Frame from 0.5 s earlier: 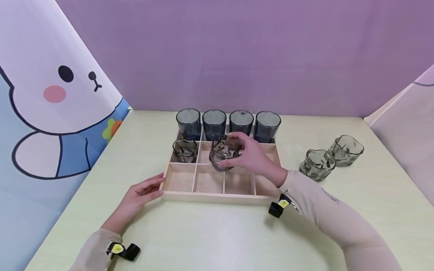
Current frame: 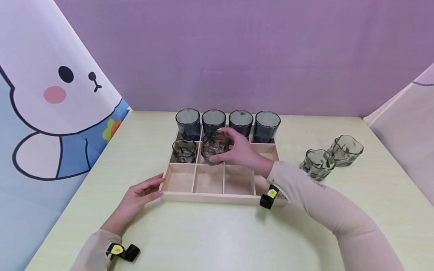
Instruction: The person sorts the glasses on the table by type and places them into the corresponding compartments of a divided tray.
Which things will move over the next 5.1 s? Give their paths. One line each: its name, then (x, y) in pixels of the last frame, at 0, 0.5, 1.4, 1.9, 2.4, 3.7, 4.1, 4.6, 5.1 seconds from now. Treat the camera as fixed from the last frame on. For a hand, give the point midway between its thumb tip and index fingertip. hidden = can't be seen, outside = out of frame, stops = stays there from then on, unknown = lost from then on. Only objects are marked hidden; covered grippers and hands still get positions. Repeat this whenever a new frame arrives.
right hand: (213, 144) (210, 145) (210, 151) (212, 150) (215, 148) (245, 143) (260, 144) (282, 143) (303, 142)

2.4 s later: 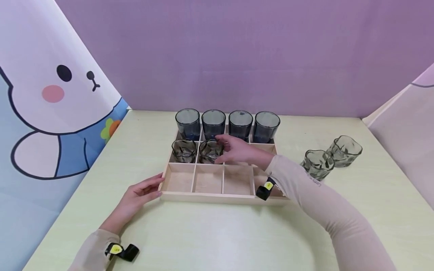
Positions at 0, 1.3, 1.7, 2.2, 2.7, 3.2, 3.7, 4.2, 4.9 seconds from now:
right hand: (214, 148) (245, 144) (260, 145) (281, 144) (302, 143) (316, 143) (312, 155) (311, 161) (308, 161)

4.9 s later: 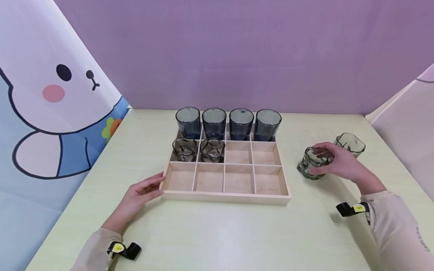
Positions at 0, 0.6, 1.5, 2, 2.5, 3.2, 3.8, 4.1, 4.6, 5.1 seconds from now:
short wavy smoky glass: (315, 163) (308, 154) (293, 149) (276, 149) (263, 149) (249, 147) (240, 146) (239, 148) (238, 150) (238, 152)
right hand: (310, 159) (303, 150) (286, 145) (270, 146) (257, 145) (243, 145) (234, 144) (232, 147) stops

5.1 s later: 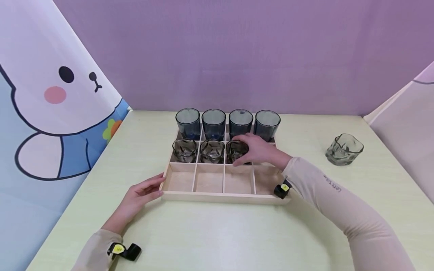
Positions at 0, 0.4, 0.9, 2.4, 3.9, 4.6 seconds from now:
right hand: (231, 151) (233, 151) (240, 148) (306, 131) (347, 138) (344, 144)

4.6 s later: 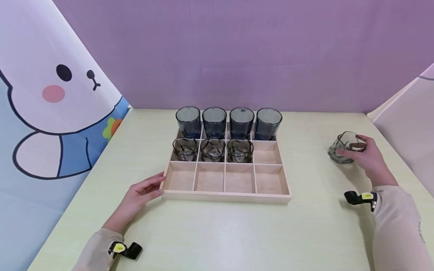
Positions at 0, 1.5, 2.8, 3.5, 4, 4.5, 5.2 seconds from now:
short wavy smoky glass: (347, 148) (317, 143) (287, 145) (274, 149) (270, 146) (268, 148) (268, 151)
right hand: (347, 142) (316, 138) (284, 142) (271, 145) (267, 142) (265, 147) (265, 151)

